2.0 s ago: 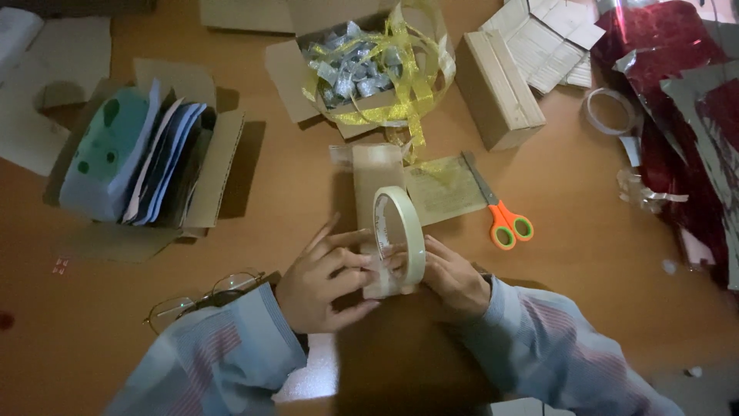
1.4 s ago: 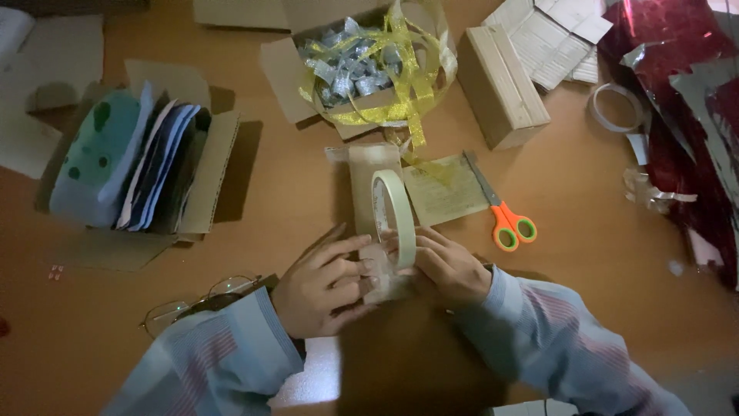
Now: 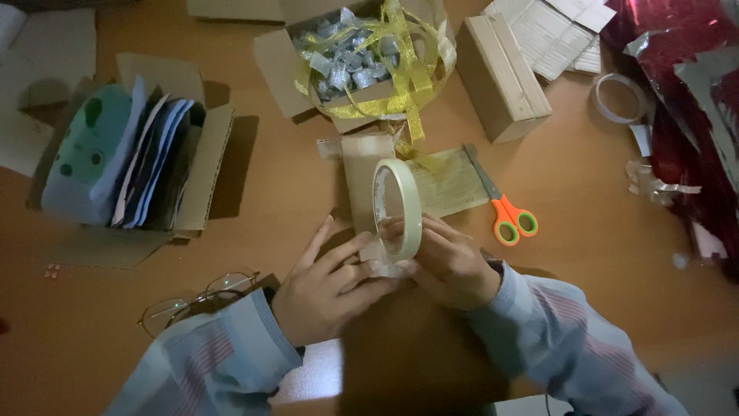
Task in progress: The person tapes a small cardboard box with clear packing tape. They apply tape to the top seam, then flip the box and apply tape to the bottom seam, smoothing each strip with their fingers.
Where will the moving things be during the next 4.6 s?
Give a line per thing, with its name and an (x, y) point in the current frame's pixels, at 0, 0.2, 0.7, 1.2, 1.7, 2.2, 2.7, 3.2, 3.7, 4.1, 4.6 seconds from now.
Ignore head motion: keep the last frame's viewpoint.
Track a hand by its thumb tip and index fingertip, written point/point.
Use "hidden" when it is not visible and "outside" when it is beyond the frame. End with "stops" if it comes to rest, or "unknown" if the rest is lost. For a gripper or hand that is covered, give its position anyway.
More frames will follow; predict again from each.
right hand: (403, 260)/(391, 237) (401, 263)/(391, 242) (401, 267)/(392, 250) stops

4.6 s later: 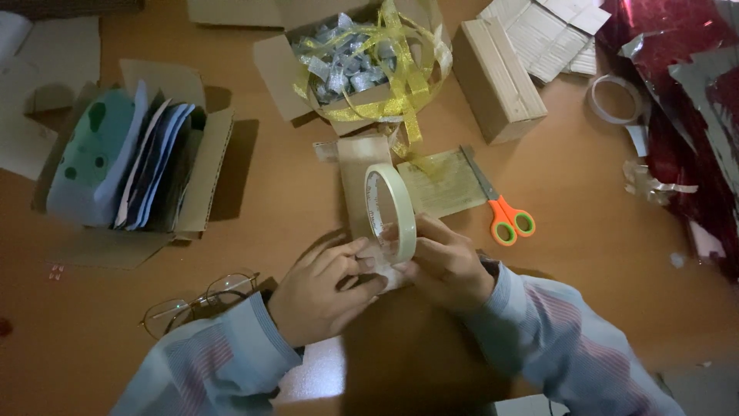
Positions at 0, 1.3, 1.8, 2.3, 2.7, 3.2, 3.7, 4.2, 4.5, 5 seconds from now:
left hand: (373, 290)/(383, 284) (410, 269)/(396, 266) (402, 265)/(399, 256) (407, 258)/(395, 250) (401, 256)/(394, 248) (406, 260)/(397, 240) (401, 263)/(390, 239) (408, 263)/(395, 239) (411, 260)/(398, 245) (400, 261)/(400, 252)
right hand: (398, 262)/(391, 248) (397, 309)/(392, 289) (395, 295)/(392, 290) (400, 298)/(391, 291) (395, 296)/(392, 288) (393, 289)/(395, 282) (391, 290)/(394, 284) (390, 296)/(388, 293) (398, 304)/(396, 293) (522, 219)/(521, 203)

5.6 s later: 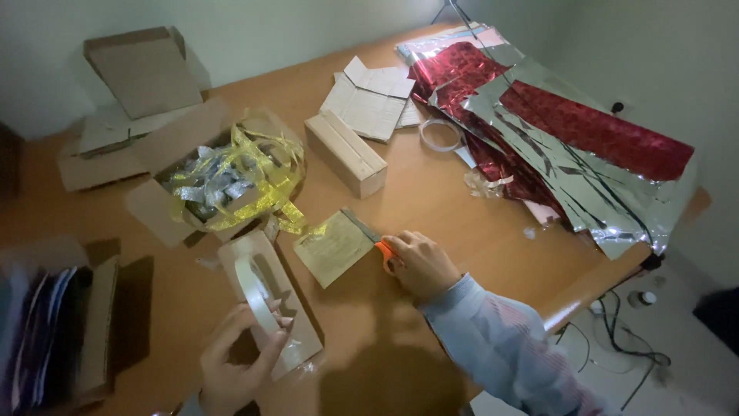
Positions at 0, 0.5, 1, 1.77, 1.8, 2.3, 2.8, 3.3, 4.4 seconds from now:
roll of clear tape: (261, 295) (257, 296) (249, 309) (243, 303) (243, 303) (236, 302) (241, 300) (244, 303) (363, 274)
orange-handled scissors: (381, 245) (379, 238) (354, 303) (338, 320) (337, 319) (335, 319) (337, 316) (337, 310) (394, 246)
left hand: (284, 330)/(283, 320) (281, 331)/(282, 324) (271, 340)/(272, 336) (270, 334)/(257, 323) (270, 334)/(257, 323) (267, 337)/(256, 321) (273, 336)/(257, 322) (275, 342)/(261, 328) (373, 300)/(382, 290)
right hand: (397, 256)/(383, 242) (385, 255)/(378, 231) (359, 303)/(344, 297) (367, 305)/(331, 315) (366, 305)/(331, 315) (367, 309)/(325, 314) (368, 303)/(325, 311) (362, 308)/(322, 306) (412, 265)/(390, 244)

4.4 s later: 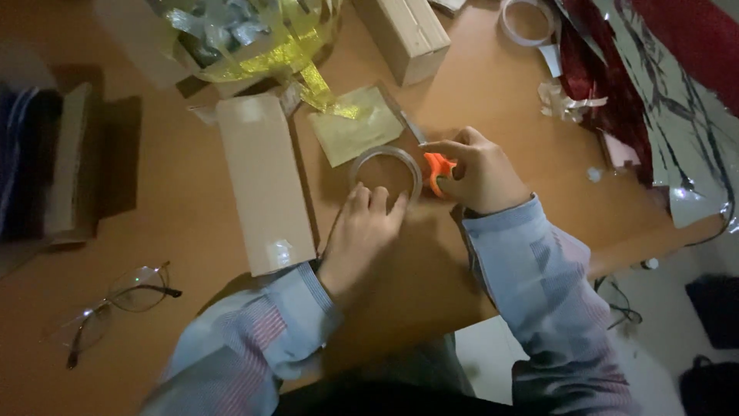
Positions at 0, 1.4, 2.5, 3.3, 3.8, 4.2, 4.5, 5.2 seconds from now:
small narrow cardboard box: (266, 183) (271, 180) (267, 173) (266, 172) stops
left hand: (391, 211)/(403, 202) (306, 284)/(299, 254) (262, 250)/(264, 227) (261, 244)/(262, 228) (260, 244)/(268, 227) (262, 243)/(265, 224) (270, 245)/(263, 224) (275, 243)/(265, 219)
right hand: (445, 181)/(426, 150) (337, 262)/(321, 245) (302, 228)/(274, 221) (295, 230)/(268, 219) (289, 234)/(271, 222) (286, 217)/(268, 220) (286, 225)/(272, 224) (290, 225)/(270, 221)

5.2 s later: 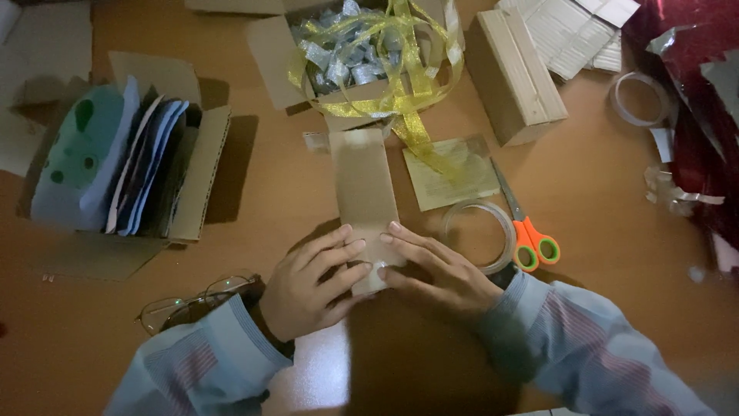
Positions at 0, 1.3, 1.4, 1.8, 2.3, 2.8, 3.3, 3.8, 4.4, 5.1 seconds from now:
left hand: (369, 287)/(371, 266) (348, 284)/(370, 267) (352, 284)/(372, 266) (370, 290)/(372, 267) (370, 290)/(372, 265) (351, 288)/(373, 265) (349, 287)/(373, 264) (367, 290)/(375, 270) (375, 298)/(363, 250) (378, 314)/(361, 269)
right hand: (401, 281)/(382, 274) (390, 283)/(379, 274) (389, 281)/(379, 276) (386, 285)/(375, 280) (392, 282)/(379, 277) (388, 283)/(380, 281) (390, 283)/(374, 278) (396, 283)/(390, 274) (395, 284)/(385, 274) (400, 297)/(414, 270)

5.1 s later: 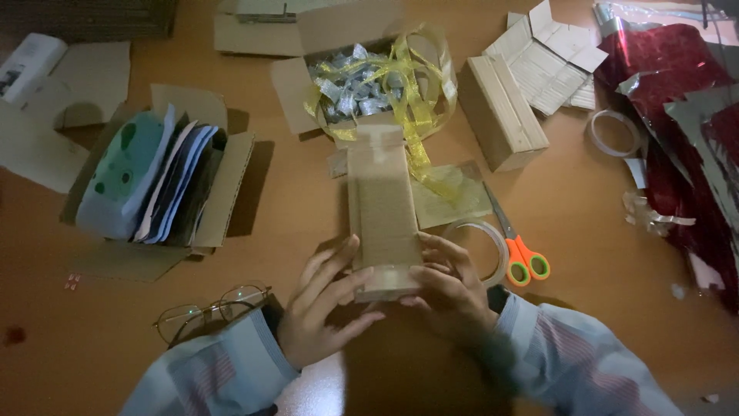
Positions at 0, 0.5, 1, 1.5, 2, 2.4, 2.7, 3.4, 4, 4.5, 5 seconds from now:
left hand: (384, 314)/(370, 269) (386, 302)/(385, 271) (377, 293)/(375, 277) (376, 294)/(369, 279) (375, 294)/(370, 279) (375, 294)/(371, 281) (376, 295)/(372, 279) (374, 292)/(369, 279) (374, 299)/(367, 272) (374, 299)/(355, 264) (370, 293)/(360, 264)
right hand: (404, 299)/(416, 271) (397, 291)/(411, 263) (401, 290)/(391, 279) (395, 291)/(393, 279) (398, 294)/(391, 279) (398, 292)/(391, 276) (398, 292)/(387, 275) (397, 291)/(395, 276) (395, 295)/(401, 271) (403, 291)/(412, 255) (401, 287)/(404, 258)

